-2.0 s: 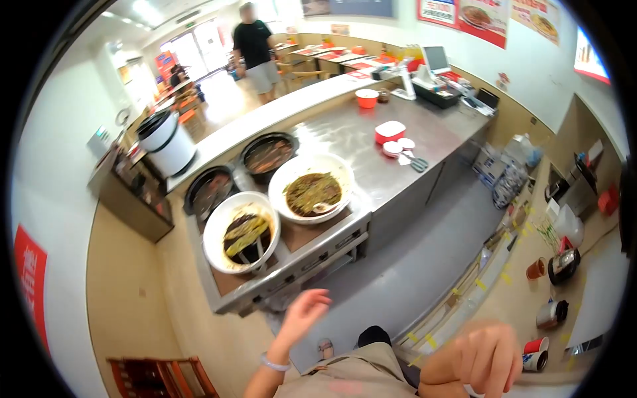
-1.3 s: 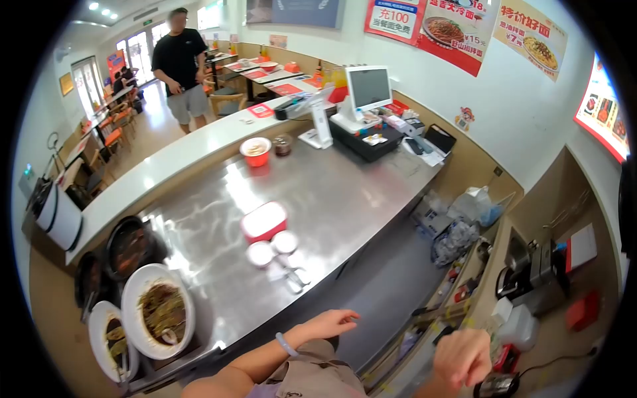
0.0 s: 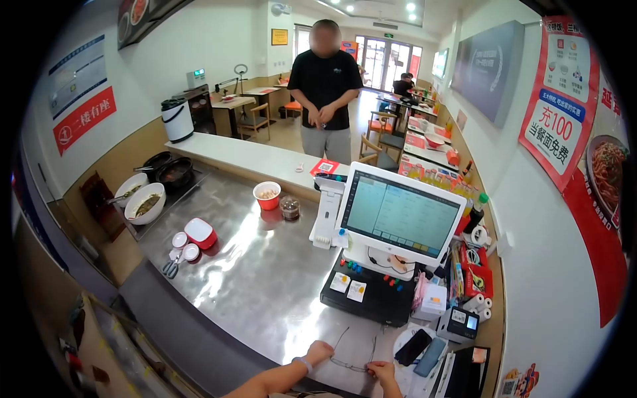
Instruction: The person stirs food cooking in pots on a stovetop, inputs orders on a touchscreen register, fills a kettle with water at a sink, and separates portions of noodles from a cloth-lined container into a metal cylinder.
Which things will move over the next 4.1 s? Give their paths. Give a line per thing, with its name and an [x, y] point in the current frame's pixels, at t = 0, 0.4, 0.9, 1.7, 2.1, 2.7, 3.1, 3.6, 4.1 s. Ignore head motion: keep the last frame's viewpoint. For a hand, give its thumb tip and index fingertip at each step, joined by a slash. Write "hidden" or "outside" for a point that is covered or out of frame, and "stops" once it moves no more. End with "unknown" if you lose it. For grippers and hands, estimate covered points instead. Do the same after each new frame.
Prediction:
thin-framed eyeglasses: [350, 365] [332, 359] [335, 353] [548, 330] [549, 311] [539, 308] [531, 321] hidden hidden
left hand: [333, 351]/[330, 349] [312, 347]/[312, 347] [275, 328]/[265, 319] [397, 370]/[391, 356] [428, 342]/[418, 330] [407, 358]/[391, 350] outside/[326, 396] outside unknown
right hand: [368, 362]/[369, 364] [357, 351]/[359, 351] [398, 392]/[425, 389] [442, 268]/[441, 260] [428, 261]/[427, 254] [430, 266]/[432, 257] [545, 363]/[549, 336] unknown

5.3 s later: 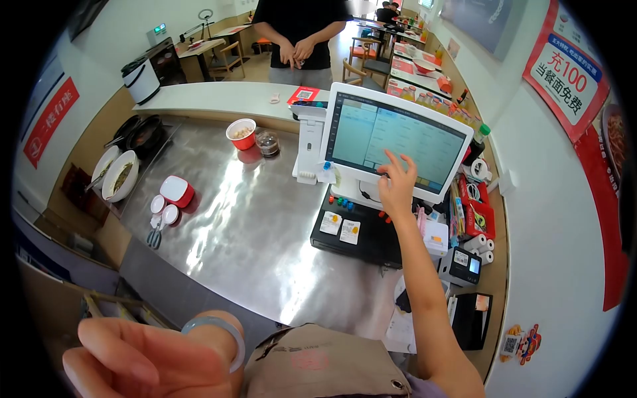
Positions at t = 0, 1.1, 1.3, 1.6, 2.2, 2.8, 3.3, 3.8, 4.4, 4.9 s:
thin-framed eyeglasses: hidden hidden hidden hidden hidden [256, 284] [263, 294] [268, 291] [269, 275] [263, 276]
right hand: [384, 176]/[381, 172] [404, 231]/[406, 229] [484, 354]/[481, 337] unknown

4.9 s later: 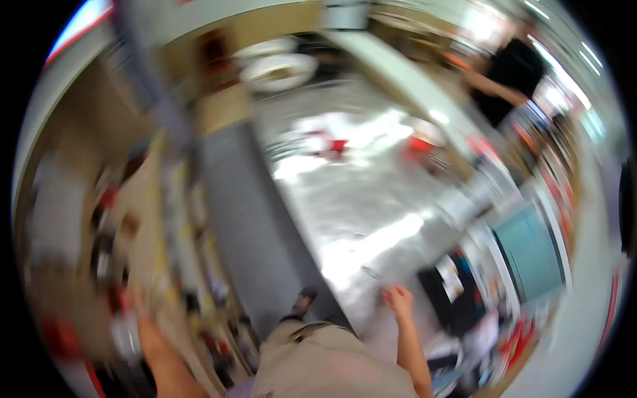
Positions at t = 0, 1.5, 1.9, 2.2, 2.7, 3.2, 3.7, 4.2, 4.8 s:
left hand: [144, 264]/[144, 261] [173, 204]/[174, 203] [181, 213]/[182, 212] [181, 220]/[182, 219] [181, 226]/[181, 225] [177, 235]/[178, 235] [171, 242]/[172, 242] [142, 198]/[136, 199] [604, 199]/[602, 202]
right hand: [390, 283]/[387, 285] [505, 307]/[510, 304] unknown

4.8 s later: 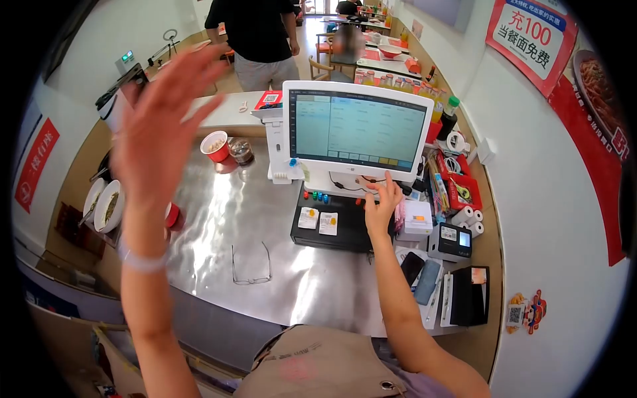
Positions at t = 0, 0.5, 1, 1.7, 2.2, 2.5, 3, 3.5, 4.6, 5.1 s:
left hand: [123, 87]/[190, 47] [154, 374]/[160, 366] [215, 389]/[221, 386] [224, 388]/[231, 388] [225, 385]/[232, 385] [223, 382]/[230, 381] [230, 383]/[237, 382] [224, 376]/[227, 375] outside unknown
right hand: [370, 193]/[370, 187] [365, 190]/[368, 183] [365, 191]/[367, 184] [363, 181]/[365, 177] [367, 182]/[369, 180] [369, 183]/[371, 180] [345, 162]/[346, 152] [180, 275]/[176, 268] outside outside

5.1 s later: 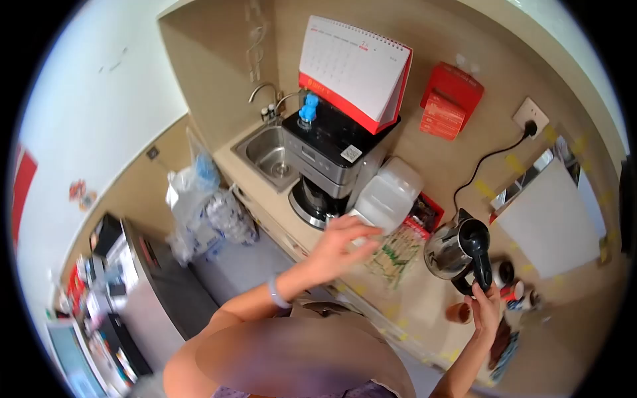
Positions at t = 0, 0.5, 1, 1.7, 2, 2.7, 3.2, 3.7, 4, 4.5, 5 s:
steel electric kettle with black lid and handle: [453, 250] [287, 226] [262, 156] [277, 155] [281, 154] [284, 148] [283, 149] [282, 150] [281, 155] [282, 160] [282, 160]
left hand: [376, 242]/[380, 231] [289, 221]/[294, 201] [237, 165]/[241, 159] [295, 122]/[298, 122] [295, 122]/[298, 123] [309, 136]/[311, 137] [299, 143]/[303, 144] [300, 143]/[302, 145] [302, 145]/[303, 146] [302, 146]/[306, 147] [304, 146]/[308, 145]
right hand: [475, 281]/[479, 272] [279, 257]/[291, 253] [248, 182]/[258, 182] [258, 164]/[267, 165] [261, 163]/[272, 165] [262, 153]/[271, 158] [261, 155]/[270, 160] [260, 157]/[269, 159] [260, 161]/[269, 164] [260, 166]/[272, 169] [261, 167]/[270, 172]

